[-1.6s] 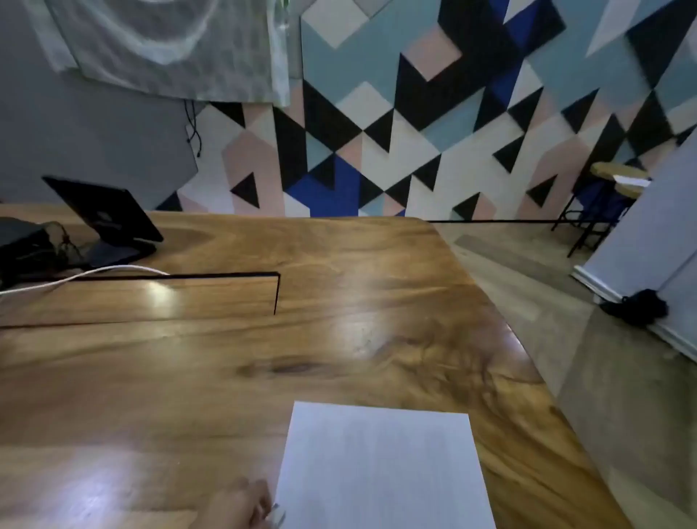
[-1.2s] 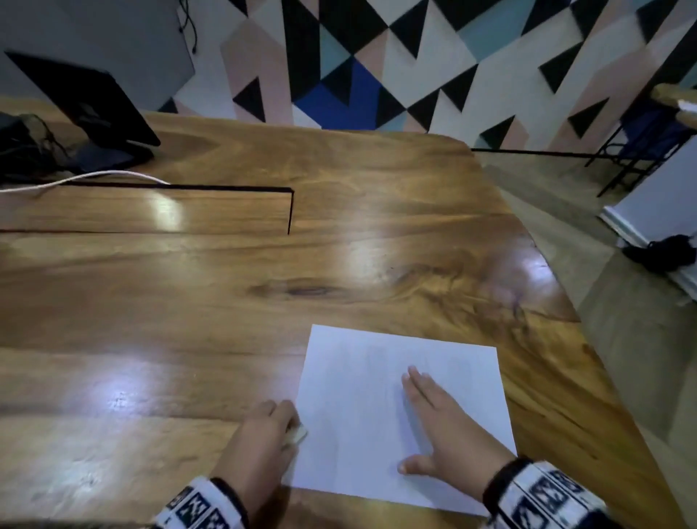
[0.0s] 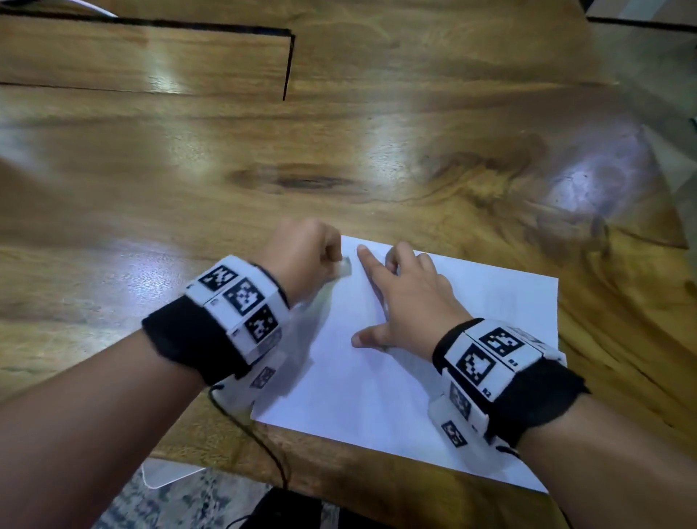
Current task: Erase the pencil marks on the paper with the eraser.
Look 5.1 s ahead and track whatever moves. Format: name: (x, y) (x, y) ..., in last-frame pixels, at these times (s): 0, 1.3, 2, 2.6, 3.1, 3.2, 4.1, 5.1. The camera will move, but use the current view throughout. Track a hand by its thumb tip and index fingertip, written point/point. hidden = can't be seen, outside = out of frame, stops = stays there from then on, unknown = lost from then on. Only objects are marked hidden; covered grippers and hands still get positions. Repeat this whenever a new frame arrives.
small white eraser: (341, 267) (336, 321) (337, 249) (309, 323) (312, 340) (317, 292) (322, 295) (319, 361)
left hand: (348, 267)/(338, 265) (345, 315)/(333, 320) (344, 247)/(335, 246) (320, 324)/(300, 328) (321, 337)/(307, 340) (328, 295)/(318, 288) (327, 291)/(320, 288) (314, 358)/(303, 369)
right hand: (345, 341)/(356, 244) (345, 341)/(358, 242) (346, 342)/(359, 242) (345, 341)/(358, 242) (345, 340)/(358, 241) (345, 340)/(358, 241) (336, 359)/(346, 249) (389, 355)/(407, 245)

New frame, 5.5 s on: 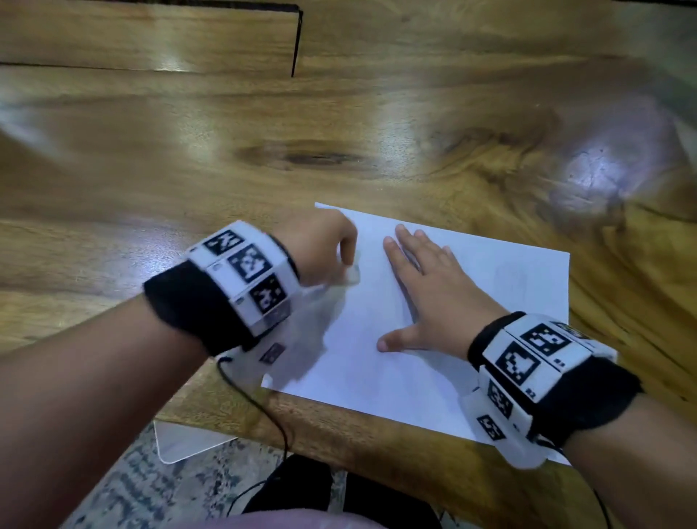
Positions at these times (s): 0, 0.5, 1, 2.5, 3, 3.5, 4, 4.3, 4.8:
small white eraser: (350, 274) (357, 272) (357, 275) (326, 278) (347, 300) (335, 331) (353, 274) (359, 230) (359, 292)
left hand: (349, 274)/(352, 267) (361, 264)/(359, 261) (367, 269)/(358, 264) (333, 275)/(325, 275) (358, 297)/(344, 304) (342, 332)/(331, 326) (362, 273)/(351, 271) (364, 230)/(359, 230) (361, 290)/(356, 288)
right hand: (371, 344)/(386, 230) (370, 344)/(384, 231) (370, 344)/(383, 232) (364, 348)/(375, 234) (364, 348)/(375, 234) (358, 326)/(381, 218) (359, 327)/(377, 218) stops

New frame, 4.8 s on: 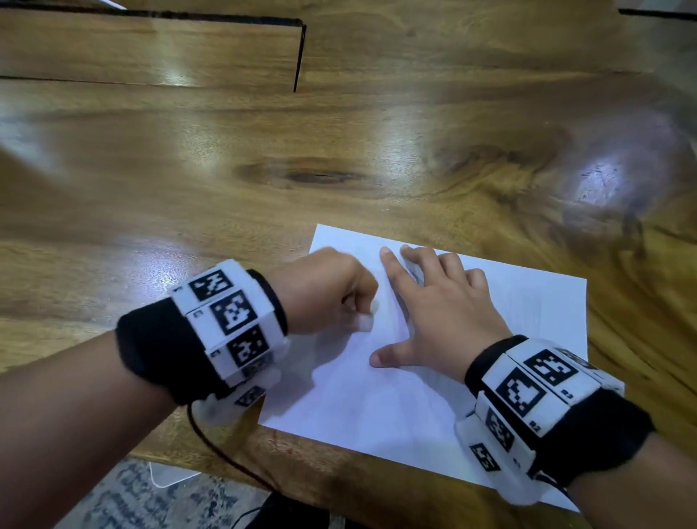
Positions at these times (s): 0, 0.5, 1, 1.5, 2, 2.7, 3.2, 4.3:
small white eraser: (364, 321) (349, 325) (344, 342) (356, 319) (335, 346) (334, 381) (315, 406) (333, 387)
left hand: (366, 319)/(360, 317) (351, 317)/(348, 313) (345, 335)/(345, 333) (355, 310)/(356, 308) (326, 334)/(333, 337) (342, 381)/(329, 379) (320, 402)/(311, 403) (348, 382)/(332, 389)
right hand: (364, 359)/(381, 243) (362, 358)/(381, 242) (364, 360)/(382, 244) (365, 359)/(381, 244) (365, 360)/(382, 247) (381, 392)/(399, 253) (370, 395)/(373, 263) (370, 393)/(374, 262)

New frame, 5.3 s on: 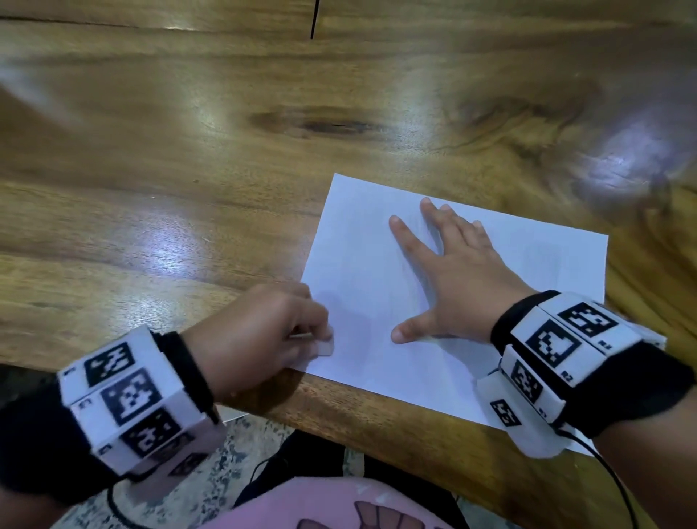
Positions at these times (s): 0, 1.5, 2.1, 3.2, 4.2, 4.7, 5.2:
small white eraser: (323, 347) (357, 202) (352, 246) (373, 253) (385, 285) (415, 226) (408, 249)
left hand: (336, 347)/(322, 349) (360, 204)/(359, 199) (358, 241)/(357, 238) (373, 248)/(376, 246) (394, 281)/(385, 279) (420, 224)/(416, 226) (413, 242)/(408, 243)
right hand: (385, 339)/(393, 213) (366, 303)/(381, 192) (367, 303)/(381, 192) (394, 300)/(417, 193) (404, 310)/(423, 198) (407, 323)/(442, 205) (407, 321)/(442, 203)

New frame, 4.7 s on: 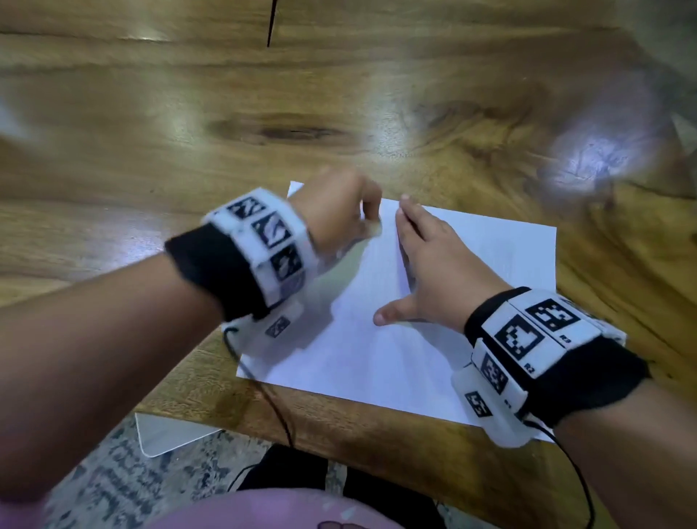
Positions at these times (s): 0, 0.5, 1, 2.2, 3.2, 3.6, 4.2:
small white eraser: (371, 228) (366, 251) (347, 285) (359, 254) (366, 227) (356, 237) (349, 305)
left hand: (377, 226)/(372, 228) (370, 244)/(366, 245) (350, 291)/(344, 289) (366, 250)/(365, 245) (373, 231)/(371, 224) (364, 240)/(362, 234) (357, 299)/(346, 300)

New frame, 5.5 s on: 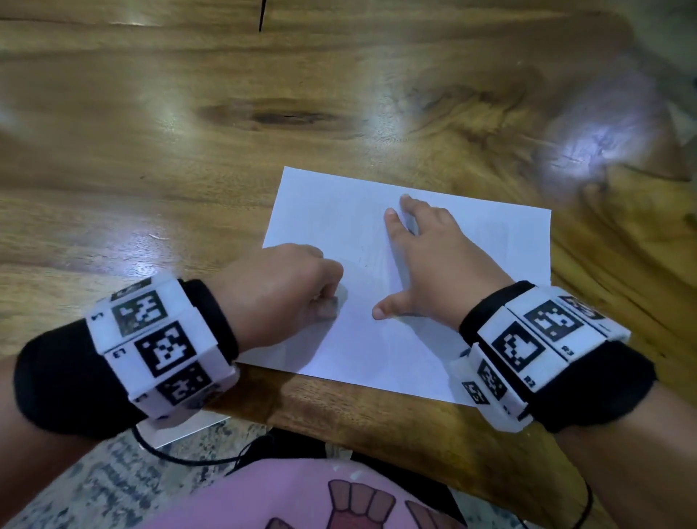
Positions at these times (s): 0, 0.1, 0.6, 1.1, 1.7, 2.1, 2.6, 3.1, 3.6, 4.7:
small white eraser: (328, 308) (330, 303) (345, 334) (358, 291) (365, 259) (353, 269) (331, 278) (366, 276) (362, 263) (379, 194)
left hand: (341, 301)/(326, 298) (342, 299)/(330, 292) (354, 330)/(346, 327) (369, 282)/(368, 278) (372, 248)/(369, 246) (361, 260)/(359, 256) (339, 277)/(337, 264) (377, 267)/(376, 264) (371, 251)/(368, 253) (387, 193)/(380, 188)
right hand: (369, 314)/(386, 202) (381, 321)/(387, 205) (377, 329)/(393, 205) (377, 327)/(395, 203) (378, 328)/(393, 204) (377, 328)/(395, 205) (392, 344)/(396, 208) (389, 344)/(396, 206) (390, 343)/(395, 204) (385, 302)/(401, 187)

